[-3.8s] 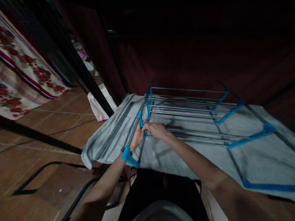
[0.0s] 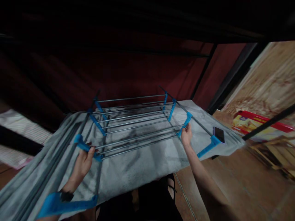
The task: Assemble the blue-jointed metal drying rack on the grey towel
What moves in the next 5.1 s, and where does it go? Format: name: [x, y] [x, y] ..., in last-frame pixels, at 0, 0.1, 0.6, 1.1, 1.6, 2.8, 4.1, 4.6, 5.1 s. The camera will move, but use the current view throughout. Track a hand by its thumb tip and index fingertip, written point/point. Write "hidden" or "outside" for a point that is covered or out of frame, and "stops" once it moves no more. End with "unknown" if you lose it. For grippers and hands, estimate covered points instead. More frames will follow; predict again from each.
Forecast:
silver metal rod: hidden hidden hidden hidden [55, 163] [84, 141] [134, 137] [127, 143] [140, 137]
left hand: [95, 148]/[94, 150] [94, 148]/[94, 149] [95, 151]/[93, 143] [70, 173]/[72, 164] [43, 197]/[46, 193] outside outside unknown
right hand: [185, 129]/[187, 122] [184, 129]/[187, 122] [182, 129]/[187, 123] [167, 158]/[169, 149] [165, 159]/[164, 152] [165, 159]/[163, 152] [114, 138]/[126, 142] [106, 154]/[118, 146] [130, 143]/[138, 138]

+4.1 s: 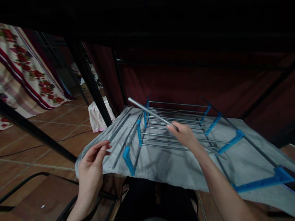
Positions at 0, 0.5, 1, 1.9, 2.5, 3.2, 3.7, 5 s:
silver metal rod: [181, 131] [171, 135] [181, 134] [187, 138] [186, 137] [184, 136] [185, 135] [188, 130]
right hand: [167, 126]/[172, 133] [157, 136]/[162, 135] [172, 136]/[177, 135] [171, 136]/[172, 136] [170, 135]/[171, 135] [170, 134]/[170, 134] [170, 134]/[170, 132] [169, 129]/[170, 133]

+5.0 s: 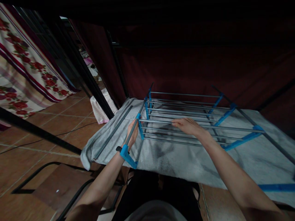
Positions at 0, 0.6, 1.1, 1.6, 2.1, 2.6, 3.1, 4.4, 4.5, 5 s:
silver metal rod: [196, 126] [185, 125] [192, 124] [186, 123] [184, 123] [182, 122] stops
right hand: [174, 124]/[174, 128] [174, 124]/[173, 124] [208, 130]/[200, 124] [267, 132]/[259, 132] [261, 134]/[249, 130] [259, 133]/[249, 129] [256, 133]/[248, 131] [256, 134]/[248, 130] stops

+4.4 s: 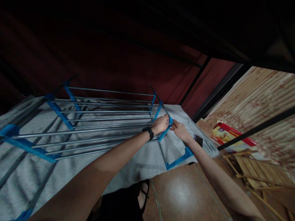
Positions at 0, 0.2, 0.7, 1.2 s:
left hand: [168, 124]/[169, 121] [167, 123]/[168, 122] [167, 124]/[169, 121] [155, 116]/[154, 119]
right hand: [172, 126]/[168, 124] [171, 126]/[168, 124] [171, 127]/[168, 124] [174, 119]/[170, 121]

